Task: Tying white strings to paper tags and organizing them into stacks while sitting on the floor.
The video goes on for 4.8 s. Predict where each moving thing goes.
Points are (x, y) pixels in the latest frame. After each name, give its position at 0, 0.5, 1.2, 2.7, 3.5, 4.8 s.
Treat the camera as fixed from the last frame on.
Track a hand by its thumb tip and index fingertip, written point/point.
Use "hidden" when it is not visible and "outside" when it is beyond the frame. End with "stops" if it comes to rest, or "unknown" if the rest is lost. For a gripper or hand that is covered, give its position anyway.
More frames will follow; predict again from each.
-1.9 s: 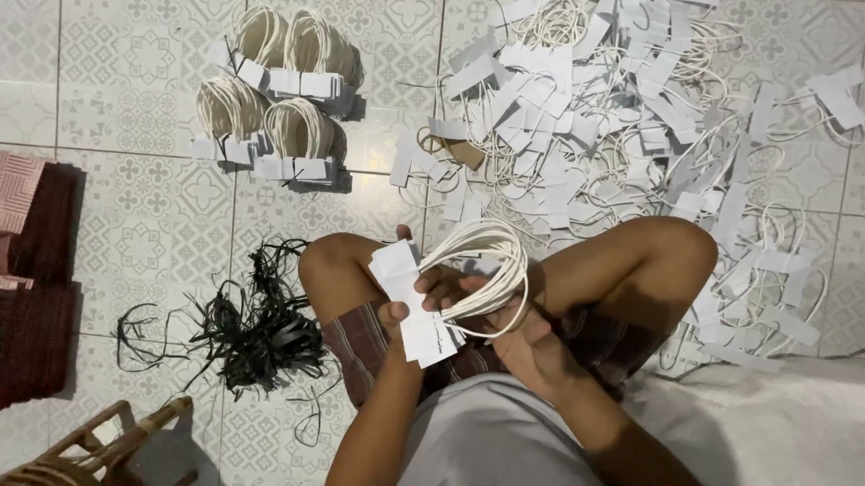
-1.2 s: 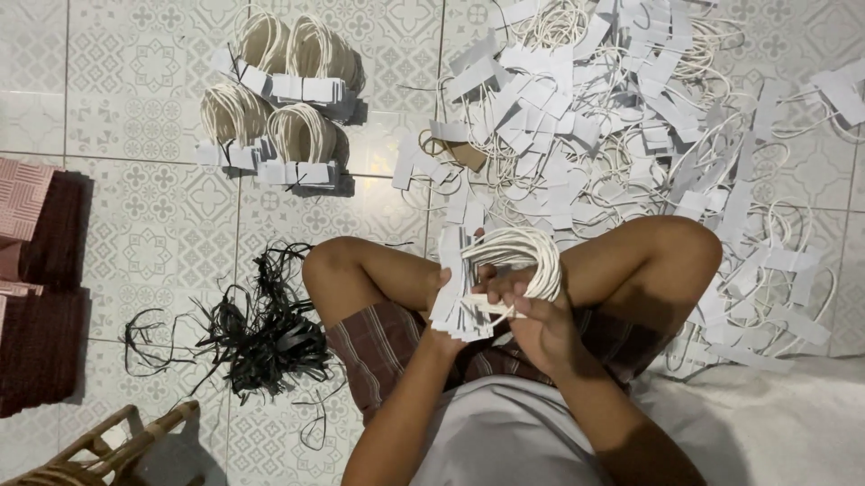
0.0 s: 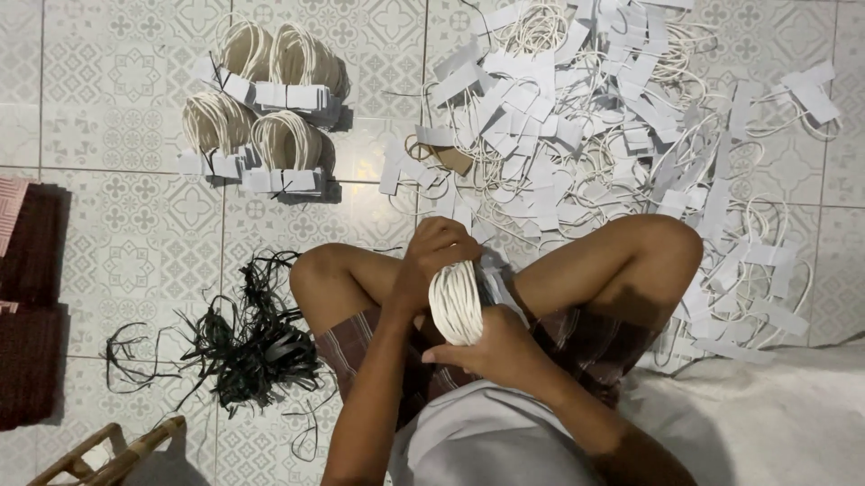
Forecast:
thick untied stack of white paper tags with string loops: (465, 297) (481, 339) (501, 371) (499, 342) (456, 279) (440, 262)
left hand: (482, 261)/(486, 258) (453, 340)/(463, 311) (473, 464)/(452, 467) (486, 333)/(503, 317) (451, 253)/(449, 214) (455, 252)/(415, 202)
right hand: (432, 357)/(466, 363) (484, 381)/(499, 336) (526, 475)/(546, 472) (520, 361)/(519, 354) (440, 342)/(443, 316) (402, 282)/(435, 319)

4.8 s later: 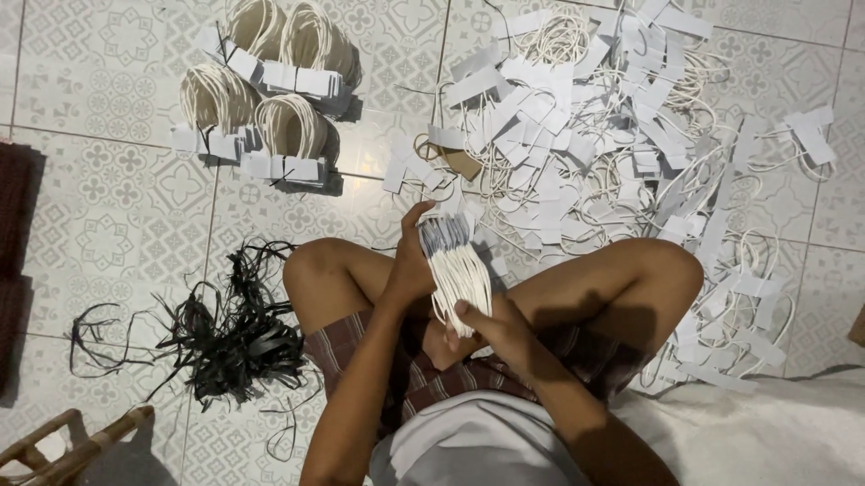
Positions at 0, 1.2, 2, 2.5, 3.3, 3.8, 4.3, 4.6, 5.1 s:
thick untied stack of white paper tags with string loops: (454, 270) (458, 280) (443, 229) (451, 233) (454, 235) (453, 240) (455, 233) (449, 241) (443, 250)
left hand: (464, 260)/(427, 205) (447, 276)/(420, 195) (443, 218)/(411, 197) (457, 231)/(428, 198) (455, 231)/(430, 202) (465, 237)/(435, 199) (428, 244)/(420, 219) (454, 238)/(435, 196) (458, 250)/(442, 194)
right hand: (424, 290)/(451, 329) (491, 275)/(481, 286) (481, 238)/(479, 225) (478, 237)/(488, 238) (497, 230)/(499, 230) (466, 261)/(474, 231) (438, 270)/(451, 223) (431, 293)/(447, 230) (445, 298)/(438, 214)

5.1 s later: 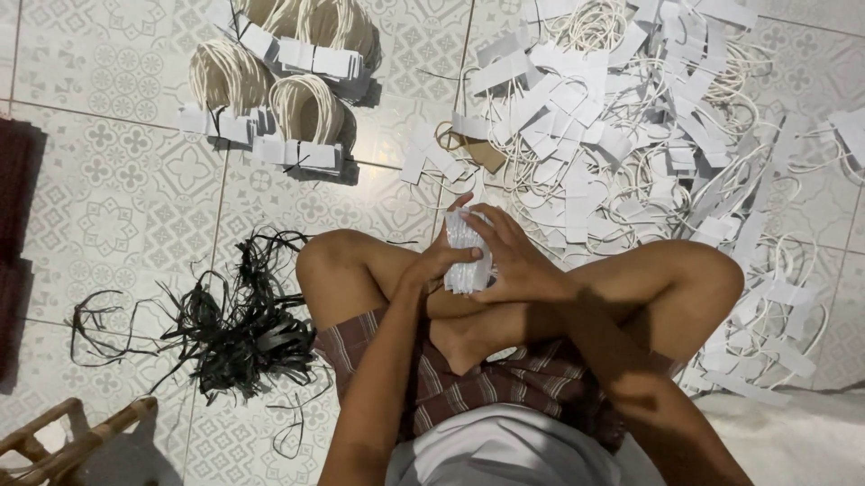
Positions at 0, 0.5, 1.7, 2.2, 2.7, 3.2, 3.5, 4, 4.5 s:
thick untied stack of white paper tags with string loops: (468, 251) (469, 255) (477, 249) (479, 240) (452, 220) (457, 217) (455, 219) stops
white paper tag with string loop: hidden hidden hidden hidden (578, 161) (602, 195) (579, 184) (590, 183) (584, 214)
left hand: (483, 252)/(467, 192) (475, 257)/(462, 200) (489, 255)/(476, 207) (470, 234)/(461, 211) (424, 216)/(437, 207) (435, 215)/(451, 206) (434, 214)/(450, 206) (436, 215)/(452, 207) (443, 220)/(455, 211)
right hand: (468, 300)/(464, 214) (457, 312)/(449, 219) (484, 293)/(481, 196) (522, 226)/(523, 199) (560, 196)/(558, 179) (652, 151)/(659, 129) (624, 164)/(622, 149) (604, 204)/(604, 183) (612, 201)/(606, 194)

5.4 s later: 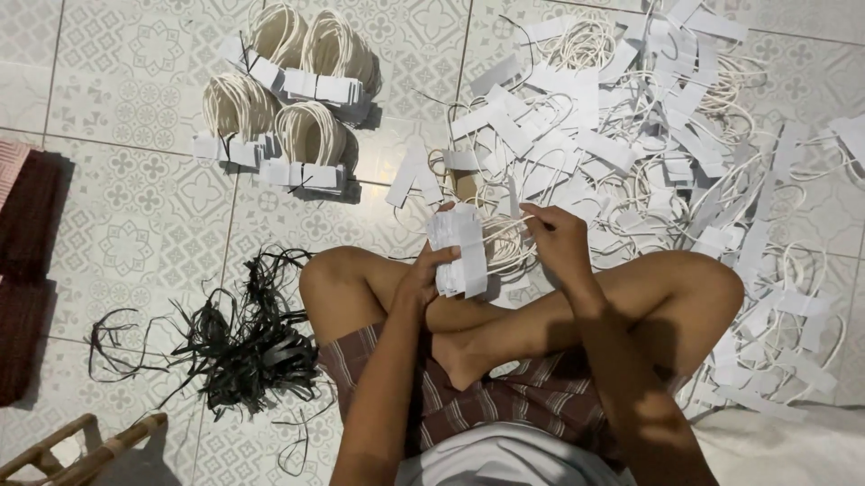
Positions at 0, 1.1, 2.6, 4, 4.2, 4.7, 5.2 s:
left hand: (461, 242)/(457, 208) (471, 245)/(449, 202) (475, 265)/(483, 234) (482, 262)/(478, 226) (468, 243)/(461, 214) (454, 231)/(450, 216) (467, 238)/(462, 216)
right hand: (529, 222)/(521, 208) (462, 297)/(465, 244) (508, 241)/(502, 202) (458, 310)/(448, 225) (452, 305)/(451, 228) (457, 285)/(474, 277) (449, 281)/(479, 258)

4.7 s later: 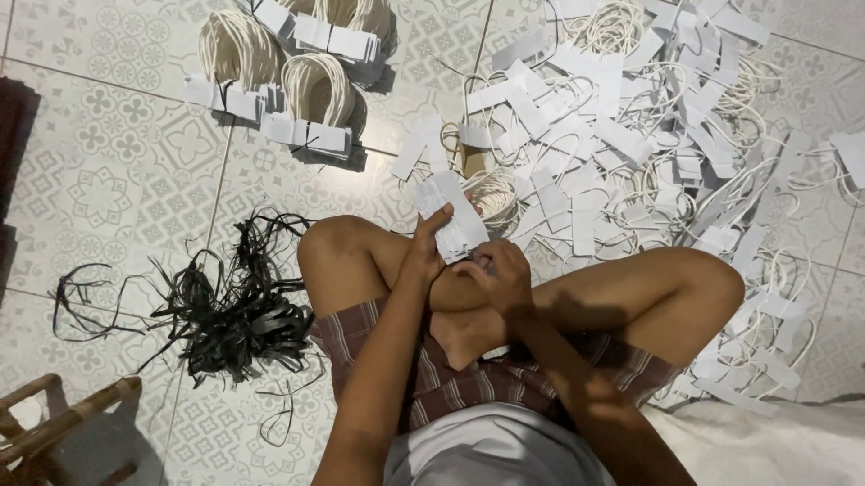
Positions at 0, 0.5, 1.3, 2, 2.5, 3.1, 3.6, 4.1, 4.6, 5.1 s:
thick untied stack of white paper tags with string loops: (464, 212) (469, 219) (476, 243) (463, 225) (437, 207) stops
small bunch of white paper tags with string loops: hidden hidden hidden hidden hidden (536, 209) (572, 192) (521, 204) stops
left hand: (454, 207)/(448, 190) (467, 216)/(461, 192) (491, 265)/(478, 194) (445, 223)/(461, 214) (418, 211)/(421, 199) (414, 212)/(413, 218) (422, 204)/(425, 205) stops
right hand: (454, 264)/(475, 258) (447, 260)/(485, 239) (459, 228)/(463, 200) (478, 214)/(484, 179) (549, 211)/(558, 193) (550, 210)/(550, 201) (587, 164)/(592, 162) (544, 181)/(558, 156) (555, 173)/(559, 169) (547, 174)/(553, 168)

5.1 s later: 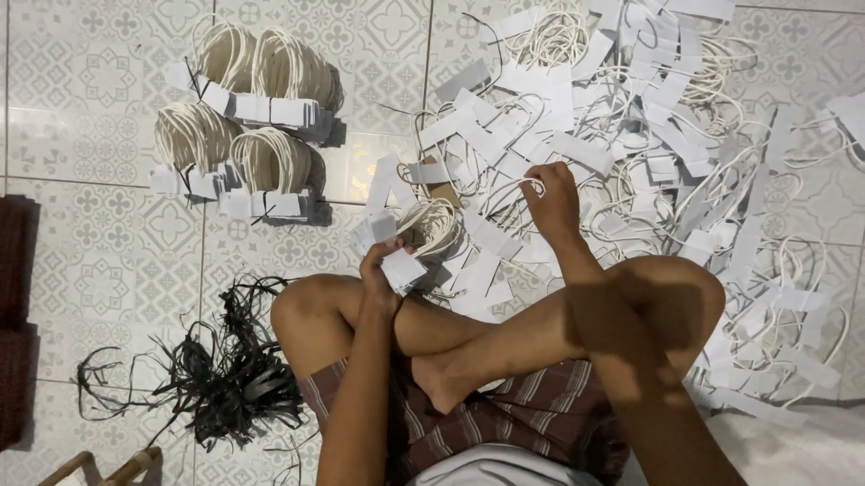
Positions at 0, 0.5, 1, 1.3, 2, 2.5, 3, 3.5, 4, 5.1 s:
small bunch of white paper tags with string loops: (503, 219) (555, 184) (548, 177) (576, 198) (552, 146) (518, 186) (507, 185) (545, 214) (531, 189) (462, 129)
right hand: (522, 186)/(528, 178) (597, 153)/(596, 137) (568, 164)/(560, 149) (569, 190)/(551, 180) (553, 172)/(548, 161) (523, 250)/(503, 238) (531, 199)/(524, 151) (536, 185)/(541, 148) (547, 179)/(542, 148) (485, 154)/(473, 127)

